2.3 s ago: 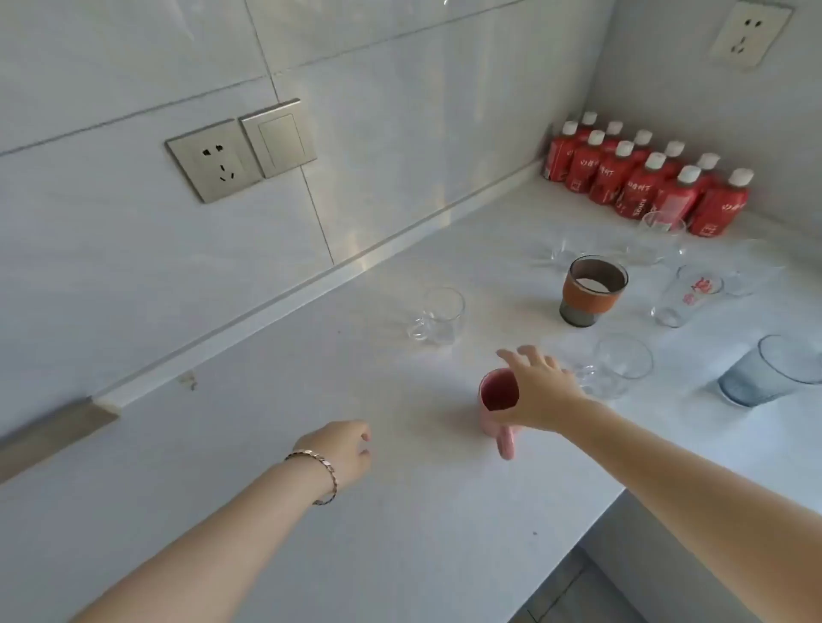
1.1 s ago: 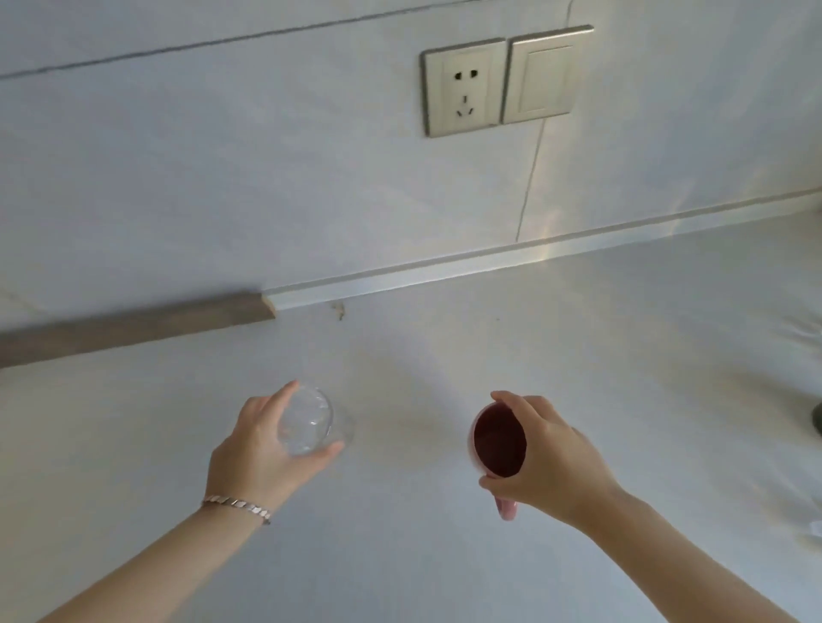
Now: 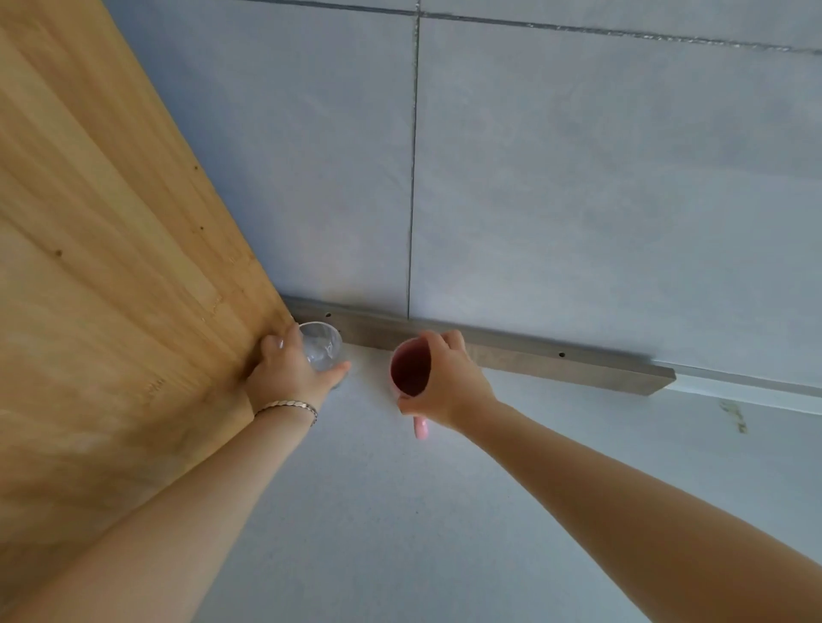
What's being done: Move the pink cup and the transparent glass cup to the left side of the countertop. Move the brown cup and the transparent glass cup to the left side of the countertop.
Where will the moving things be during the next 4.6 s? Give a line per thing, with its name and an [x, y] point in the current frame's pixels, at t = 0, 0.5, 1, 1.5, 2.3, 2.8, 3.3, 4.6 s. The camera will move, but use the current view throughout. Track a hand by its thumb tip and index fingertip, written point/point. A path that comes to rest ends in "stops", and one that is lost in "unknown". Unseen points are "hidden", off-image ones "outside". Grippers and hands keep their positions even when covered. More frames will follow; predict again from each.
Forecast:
pink mug: [412, 374] [384, 353] stops
brown cup with orange band: outside outside outside outside outside outside outside [468, 374]
clear glass mug: outside outside outside outside outside outside outside [536, 400]
left hand: [350, 368]/[303, 346] [349, 368]/[305, 323] [628, 569]/[628, 572] outside outside outside outside [491, 401]/[458, 323]
right hand: [398, 406]/[415, 339] [393, 418]/[419, 359] outside/[747, 600] outside outside outside outside [530, 433]/[540, 357]

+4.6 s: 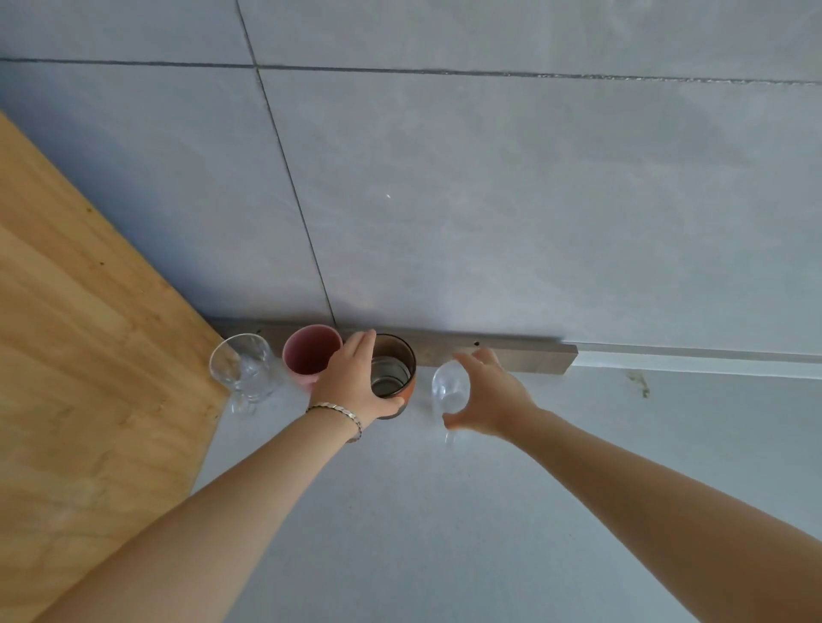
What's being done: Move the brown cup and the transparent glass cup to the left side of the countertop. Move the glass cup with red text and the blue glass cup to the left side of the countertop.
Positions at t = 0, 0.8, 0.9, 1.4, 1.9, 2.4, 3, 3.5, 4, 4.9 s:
glass with red text: outside outside outside outside outside outside outside [660, 603] [390, 558] [347, 597]
blue ribbed glass: outside outside outside outside outside outside outside outside [540, 402] [509, 373]
left hand: [405, 394]/[373, 326] [537, 508]/[528, 495] [611, 546]/[607, 542] outside outside outside outside outside/[677, 558] [431, 604]/[387, 520] outside/[331, 566]
right hand: [442, 419]/[452, 349] [636, 554]/[626, 519] [736, 597]/[717, 557] outside outside outside outside outside [523, 421]/[555, 363] [563, 565]/[547, 530]

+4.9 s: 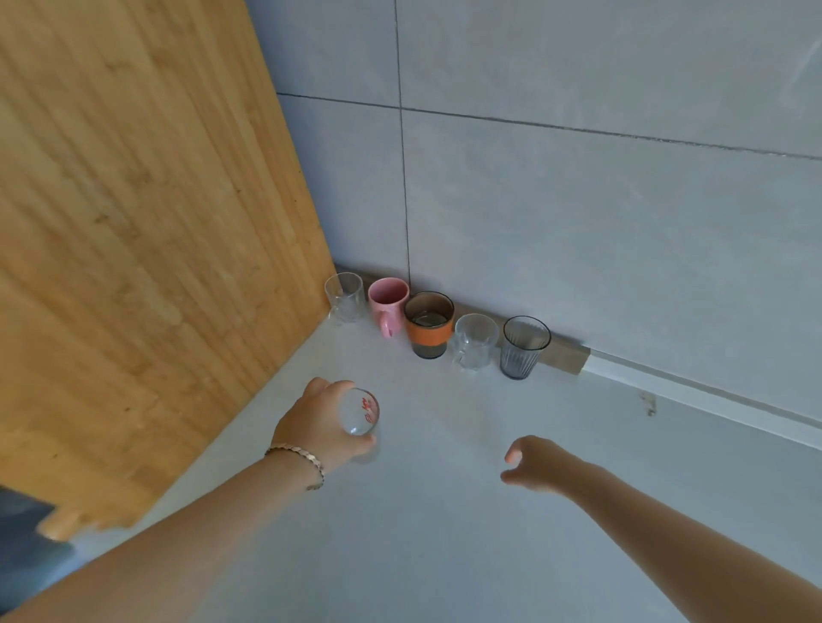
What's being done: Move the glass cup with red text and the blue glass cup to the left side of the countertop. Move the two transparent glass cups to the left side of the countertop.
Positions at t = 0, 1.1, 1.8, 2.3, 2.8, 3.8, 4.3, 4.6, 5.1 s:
glass with red text: [358, 415] [319, 327] hidden hidden hidden hidden hidden [310, 326] [310, 326]
clear glass mug: outside outside outside outside outside outside outside outside [378, 439]
tall clear glass mug: hidden hidden hidden hidden hidden hidden hidden outside [531, 510]
left hand: [374, 433]/[355, 381] [313, 332]/[314, 306] outside outside outside outside unknown
right hand: [506, 470]/[508, 455] [400, 431]/[413, 424] outside unknown

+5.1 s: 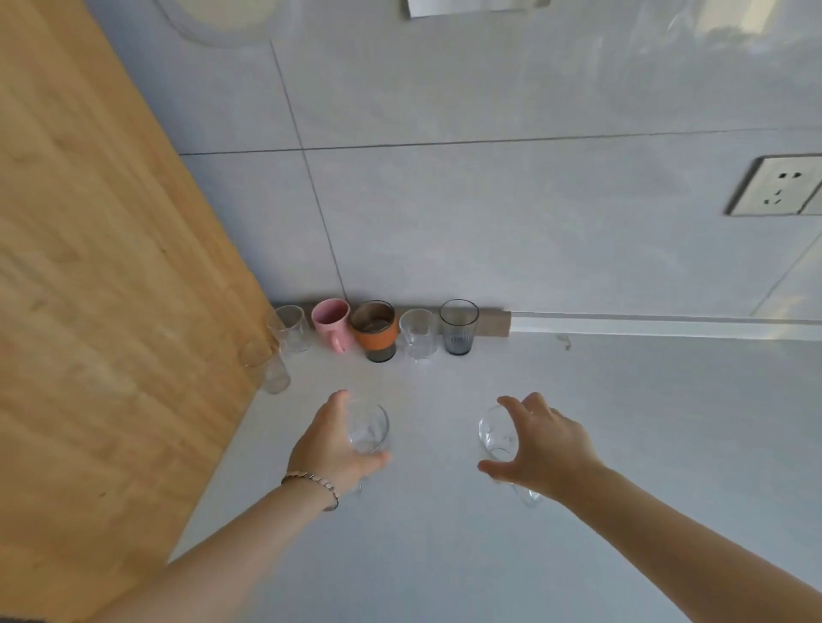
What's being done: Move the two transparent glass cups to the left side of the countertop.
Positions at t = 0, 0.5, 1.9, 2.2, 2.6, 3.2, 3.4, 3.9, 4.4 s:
clear glass mug: [366, 429] [307, 357] [307, 366] stops
tall clear glass mug: [502, 438] [409, 406] [360, 370] stops
left hand: [389, 452]/[357, 395] [320, 373]/[297, 344] [378, 398]/[376, 403] [624, 485]/[622, 485] outside outside outside outside outside
right hand: [472, 462]/[493, 394] [377, 419]/[403, 370] [445, 441]/[458, 433] [792, 588]/[788, 562] outside unknown

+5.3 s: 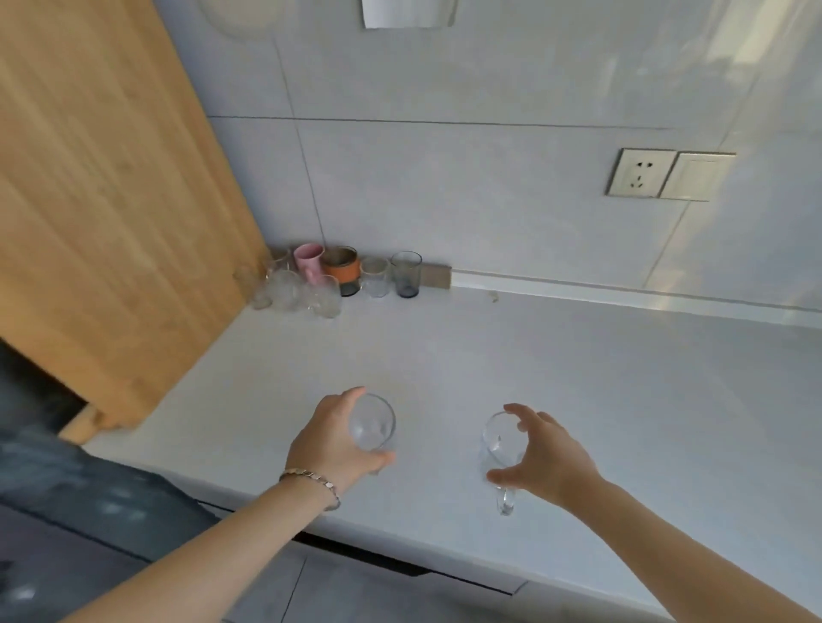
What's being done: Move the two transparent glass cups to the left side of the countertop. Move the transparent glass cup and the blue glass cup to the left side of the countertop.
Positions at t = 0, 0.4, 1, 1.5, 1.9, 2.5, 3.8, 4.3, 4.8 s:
clear glass mug: [371, 424] [339, 346] [366, 296] stops
clear glass mug: [506, 444] [436, 365] [421, 331] [398, 301] stops
left hand: [393, 450]/[367, 382] [353, 359]/[332, 321] [375, 304]/[361, 285] [363, 300]/[364, 276] [328, 332]/[329, 337] [530, 413]/[530, 417] unknown
right hand: [486, 473]/[501, 402] [414, 380]/[433, 332] [402, 333]/[421, 301] [379, 307]/[407, 283] [374, 312]/[415, 291] [642, 546]/[671, 552] unknown

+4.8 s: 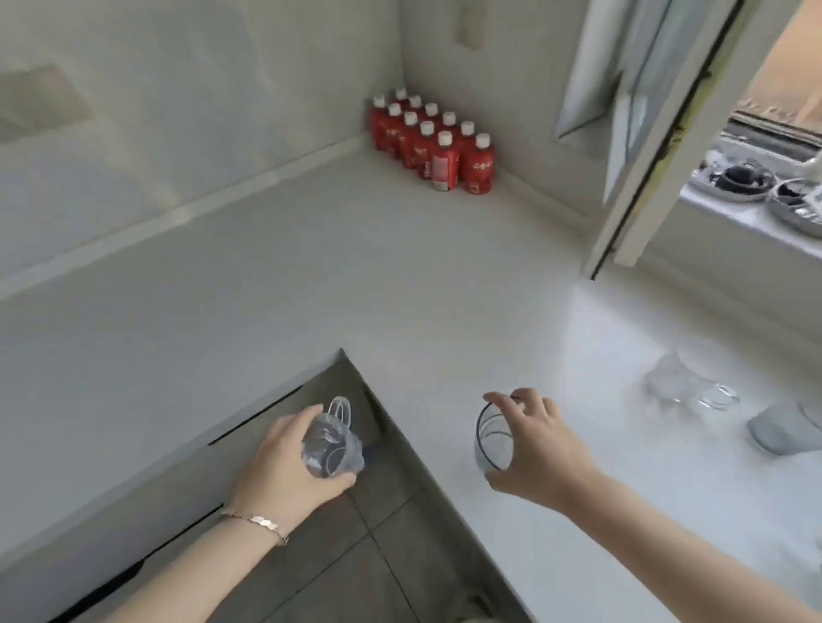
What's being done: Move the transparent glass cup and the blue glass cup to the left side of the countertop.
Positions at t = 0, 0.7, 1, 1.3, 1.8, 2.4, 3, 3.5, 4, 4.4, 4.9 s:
clear glass mug: [331, 444] outside outside outside outside outside outside outside outside hidden hidden
wide blue-gray glass: [498, 437] outside outside outside outside outside outside outside outside hidden hidden
left hand: [358, 475]/[329, 405] outside outside outside outside outside outside outside outside outside [309, 372]/[317, 382]
right hand: [483, 464]/[480, 385] outside outside outside outside outside outside outside outside [31, 458]/[78, 431] [409, 485]/[438, 470]

